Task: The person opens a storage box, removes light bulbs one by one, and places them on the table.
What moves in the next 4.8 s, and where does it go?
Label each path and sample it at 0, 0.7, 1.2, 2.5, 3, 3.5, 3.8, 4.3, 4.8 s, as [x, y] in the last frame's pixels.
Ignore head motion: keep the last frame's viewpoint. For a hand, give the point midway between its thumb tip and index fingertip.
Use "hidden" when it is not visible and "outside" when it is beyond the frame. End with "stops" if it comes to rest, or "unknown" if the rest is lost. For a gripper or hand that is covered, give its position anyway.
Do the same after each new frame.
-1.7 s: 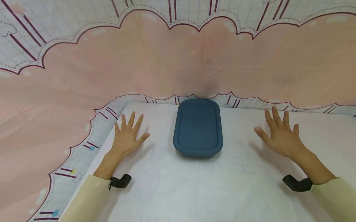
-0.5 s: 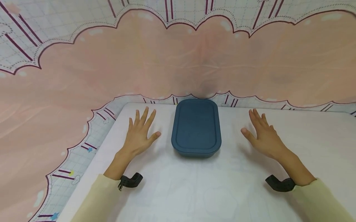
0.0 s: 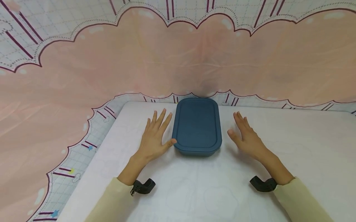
dark blue box lid: [197, 125] [197, 125] [197, 125] [197, 120] [188, 115] [177, 115] [174, 116] [170, 118] [166, 121]
left hand: [169, 126] [196, 143] [198, 146] [199, 148] [190, 144] [177, 143] [173, 143] [167, 145] [162, 147]
right hand: [227, 122] [216, 119] [214, 119] [214, 112] [204, 105] [191, 102] [188, 103] [180, 103] [171, 105]

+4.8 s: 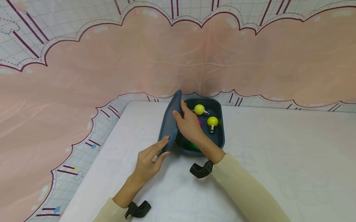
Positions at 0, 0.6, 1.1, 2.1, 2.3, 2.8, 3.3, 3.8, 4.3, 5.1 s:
dark blue box lid: [170, 121] [164, 122] [155, 122] [152, 121] [150, 121] [148, 122] [144, 123] [140, 125] [140, 125] [139, 131]
left hand: [165, 147] [157, 145] [149, 144] [141, 143] [139, 143] [132, 141] [124, 140] [118, 140] [116, 141] [112, 146]
right hand: [174, 104] [163, 103] [149, 103] [144, 115] [146, 124] [152, 140] [151, 142] stops

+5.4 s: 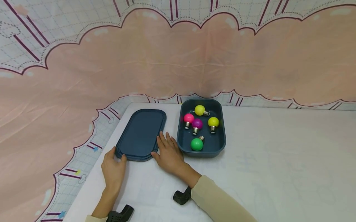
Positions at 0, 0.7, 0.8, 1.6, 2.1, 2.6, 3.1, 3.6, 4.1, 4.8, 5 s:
green light bulb: [197, 144] [197, 144] [197, 144] [197, 144] [197, 144] [198, 146] [198, 146] [198, 144] [202, 129] [225, 110] [231, 108]
left hand: [115, 151] [115, 150] [115, 149] [158, 131] [183, 137] stops

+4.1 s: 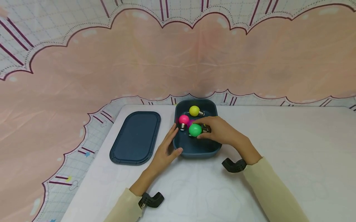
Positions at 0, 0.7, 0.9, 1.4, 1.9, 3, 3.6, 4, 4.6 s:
green light bulb: [196, 130] [219, 110] [225, 108] [241, 105] [249, 109] [249, 114] stops
right hand: [192, 131] [214, 112] [221, 109] [237, 107] [245, 110] [247, 115] [246, 115] [247, 114] [248, 111]

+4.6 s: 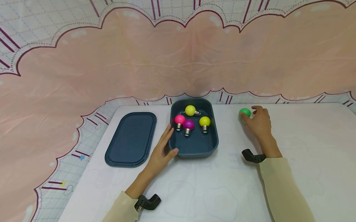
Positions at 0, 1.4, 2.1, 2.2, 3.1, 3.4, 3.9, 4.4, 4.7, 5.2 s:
purple light bulb: [189, 126] [189, 126] [188, 125] [188, 125] [184, 129] [181, 131] [179, 133] [178, 131] [181, 126] [196, 118]
right hand: [244, 110] [196, 111] [182, 120] [182, 120] [179, 129] [177, 131] [174, 132] [173, 129] [176, 124] [191, 117]

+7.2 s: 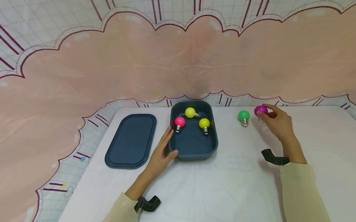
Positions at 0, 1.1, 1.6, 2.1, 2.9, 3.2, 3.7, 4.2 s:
right hand: [257, 108] [254, 113] [254, 113] [255, 112] [260, 108] [259, 104] [245, 100] [210, 109]

